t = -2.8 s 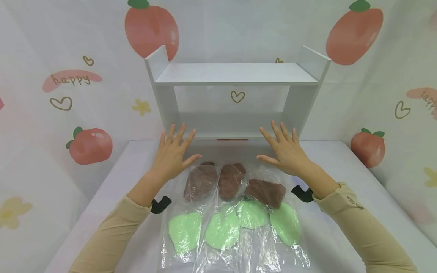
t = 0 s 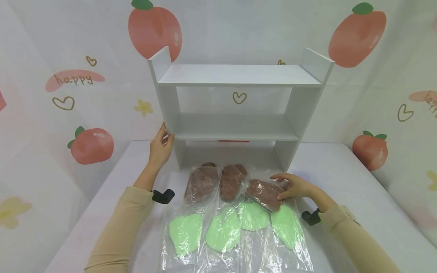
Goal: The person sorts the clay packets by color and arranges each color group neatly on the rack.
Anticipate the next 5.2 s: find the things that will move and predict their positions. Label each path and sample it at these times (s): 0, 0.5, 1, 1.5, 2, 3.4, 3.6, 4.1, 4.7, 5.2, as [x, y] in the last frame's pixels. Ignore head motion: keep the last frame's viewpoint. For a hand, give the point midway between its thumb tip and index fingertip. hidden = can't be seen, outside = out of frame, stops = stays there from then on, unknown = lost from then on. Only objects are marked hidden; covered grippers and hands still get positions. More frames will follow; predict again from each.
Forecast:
brown clay packet: [265, 194] [264, 194] [267, 190] [270, 185] [272, 179] [261, 152] [259, 145] [250, 122] [243, 95] [235, 79]
right hand: [273, 189] [273, 185] [278, 179] [283, 175] [288, 168] [281, 145] [280, 138] [277, 116] [270, 91] [260, 78]

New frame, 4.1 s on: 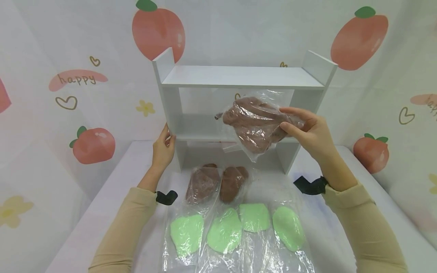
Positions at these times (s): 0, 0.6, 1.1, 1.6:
brown clay packet: [255, 124] [247, 97] [240, 81] [233, 74]
right hand: [280, 118] [273, 93] [264, 80] [254, 73]

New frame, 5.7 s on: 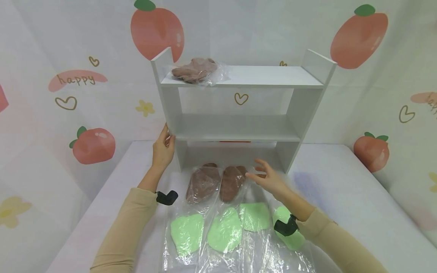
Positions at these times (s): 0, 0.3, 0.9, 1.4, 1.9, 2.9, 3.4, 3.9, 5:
brown clay packet: [233, 184] [233, 184] [233, 184] [233, 185] [234, 184] [236, 183] [240, 181] [243, 178] [251, 156]
right hand: [250, 167] [247, 173] [239, 180] [234, 180] [238, 182] [244, 181] [248, 181] [251, 176] [263, 155]

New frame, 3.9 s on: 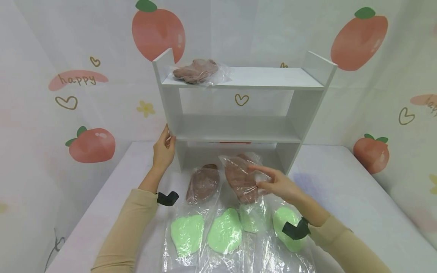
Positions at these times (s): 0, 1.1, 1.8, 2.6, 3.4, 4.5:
brown clay packet: [244, 178] [252, 157] [258, 133] [262, 99] [259, 77] [246, 73]
right hand: [251, 177] [263, 156] [274, 130] [280, 95] [273, 66] [260, 62]

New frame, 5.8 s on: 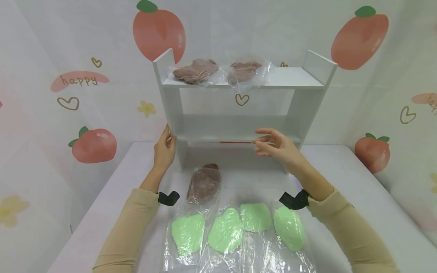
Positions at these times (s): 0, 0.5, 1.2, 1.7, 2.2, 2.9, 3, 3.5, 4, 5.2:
brown clay packet: [204, 184] [204, 184] [204, 184] [204, 184] [204, 184] [207, 185] [208, 185] [213, 185] [219, 182] [233, 176]
right hand: [255, 138] [235, 170] [223, 182] [216, 185] [211, 185] [214, 185] [215, 184] [220, 182] [227, 178] [245, 170]

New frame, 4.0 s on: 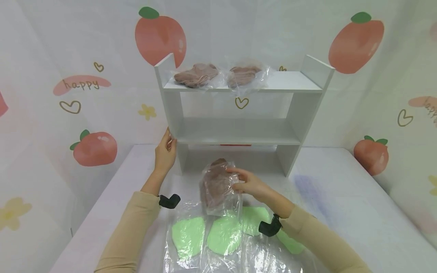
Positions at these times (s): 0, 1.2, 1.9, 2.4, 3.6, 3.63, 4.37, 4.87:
brown clay packet: [219, 184] [233, 178] [244, 174] [254, 166] [299, 99] [299, 98] [292, 76] [285, 78]
right hand: [227, 180] [245, 172] [258, 169] [269, 162] [323, 96] [323, 94] [306, 64] [299, 66]

